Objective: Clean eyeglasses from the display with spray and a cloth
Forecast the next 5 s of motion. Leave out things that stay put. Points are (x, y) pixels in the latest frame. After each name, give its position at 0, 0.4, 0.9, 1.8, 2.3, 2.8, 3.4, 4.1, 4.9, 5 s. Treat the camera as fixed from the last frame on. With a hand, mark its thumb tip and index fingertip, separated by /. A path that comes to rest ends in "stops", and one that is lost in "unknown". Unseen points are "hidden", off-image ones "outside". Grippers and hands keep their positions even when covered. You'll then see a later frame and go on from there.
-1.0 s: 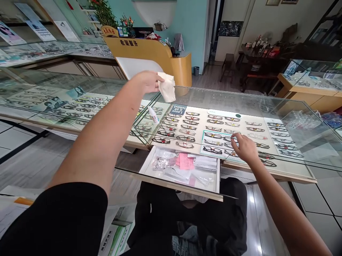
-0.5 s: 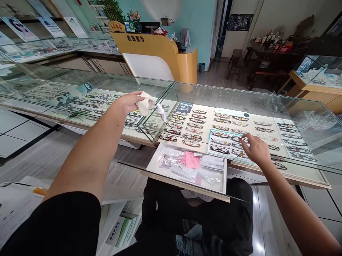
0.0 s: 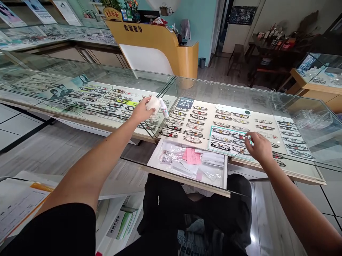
dark eyeglasses with yellow tag: (200, 108) (200, 108) (200, 108) (198, 108) (192, 110) (175, 153) (205, 100) (214, 97) stops
right hand: (244, 140)/(244, 138) (199, 153)/(200, 155) (196, 113)/(195, 115) (199, 109)/(198, 112) (188, 117)/(189, 112) (176, 164)/(177, 155) (204, 115)/(208, 106) (210, 101)/(215, 99) (173, 160)/(171, 144) (177, 163)/(178, 150)

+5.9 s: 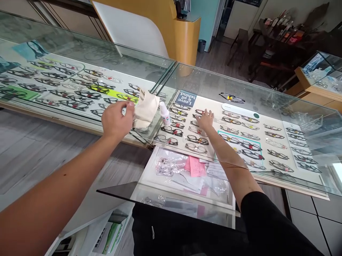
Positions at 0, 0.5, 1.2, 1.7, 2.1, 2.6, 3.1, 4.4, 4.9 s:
dark eyeglasses with red tag: (202, 112) (202, 113) (201, 147) (205, 203) (235, 107) (230, 103) (232, 106) stops
thin black eyeglasses: (197, 117) (197, 117) (197, 117) (197, 117) (197, 117) (197, 117) (197, 117) (200, 118) (194, 139)
right hand: (197, 115)/(204, 114) (197, 114)/(202, 113) (191, 159)/(195, 146) (208, 220)/(205, 181) (225, 117)/(234, 108) (219, 109)/(228, 106) (221, 114)/(222, 107) (203, 119)/(203, 120) (198, 141)/(197, 142)

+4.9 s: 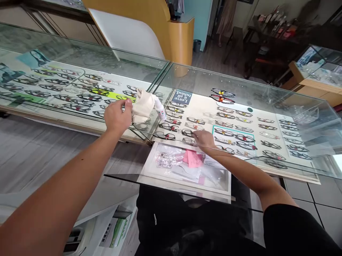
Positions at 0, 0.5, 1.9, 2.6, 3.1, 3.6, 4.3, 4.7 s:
thin black eyeglasses: (190, 133) (194, 169) (223, 108) stops
gray eyeglasses with yellow tag: (196, 121) (196, 121) (196, 121) (196, 121) (193, 121) (194, 133) (218, 121) (220, 113)
right hand: (194, 134)/(193, 136) (204, 167)/(203, 165) (207, 135)/(204, 132) (200, 125)/(199, 124) (197, 121)/(197, 122) (200, 136)/(201, 136) (228, 123)/(225, 123) (227, 114)/(225, 113)

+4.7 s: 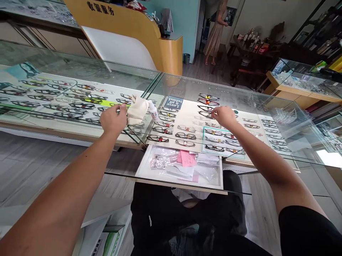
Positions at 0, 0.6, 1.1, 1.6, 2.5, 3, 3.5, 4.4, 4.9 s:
clear pinkish eyeglasses with orange tag: (186, 129) (186, 129) (186, 129) (183, 129) (183, 162) (208, 124) stops
right hand: (213, 114)/(212, 114) (209, 117)/(208, 116) (186, 152)/(187, 153) (188, 131)/(189, 130) (191, 164)/(192, 163) (215, 124)/(214, 125) (212, 123)/(212, 125) (188, 137)/(189, 138) (189, 134)/(190, 134)

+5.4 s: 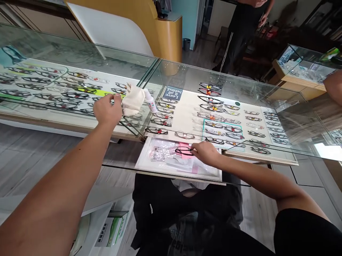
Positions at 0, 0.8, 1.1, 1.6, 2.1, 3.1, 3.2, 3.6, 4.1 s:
thick black eyeglasses: (185, 151) (207, 126) (209, 127) (208, 128) (212, 126) stops
thin wire-frame eyeglasses: (185, 135) (185, 135) (185, 135) (185, 135) (185, 135) (181, 154) (184, 156) (218, 137) (220, 129)
left hand: (117, 95)/(120, 102) (117, 95)/(120, 102) (117, 96)/(120, 100) (117, 95)/(120, 101) (117, 96)/(120, 101) (118, 95)/(117, 103) (117, 95)/(117, 103) (97, 83)/(102, 92) (192, 134)/(191, 138)
right hand: (192, 151)/(192, 150) (215, 127)/(215, 126) (215, 127)/(215, 126) (214, 127)/(215, 126) (186, 146)/(187, 148) (188, 152)/(189, 152) (192, 154)/(192, 154) (226, 137)/(225, 138) (231, 129)/(230, 132)

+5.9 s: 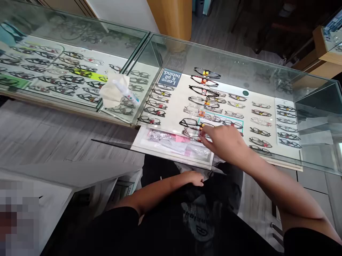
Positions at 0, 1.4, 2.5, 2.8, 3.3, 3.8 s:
thin wire-frame eyeglasses: (194, 133) (193, 139) (191, 124) (191, 122) (194, 127) (193, 125)
right hand: (202, 136)/(205, 136) (201, 136)/(202, 135) (201, 120)/(201, 119) (201, 118)/(201, 117) (200, 123)/(203, 122) (201, 121)/(203, 121)

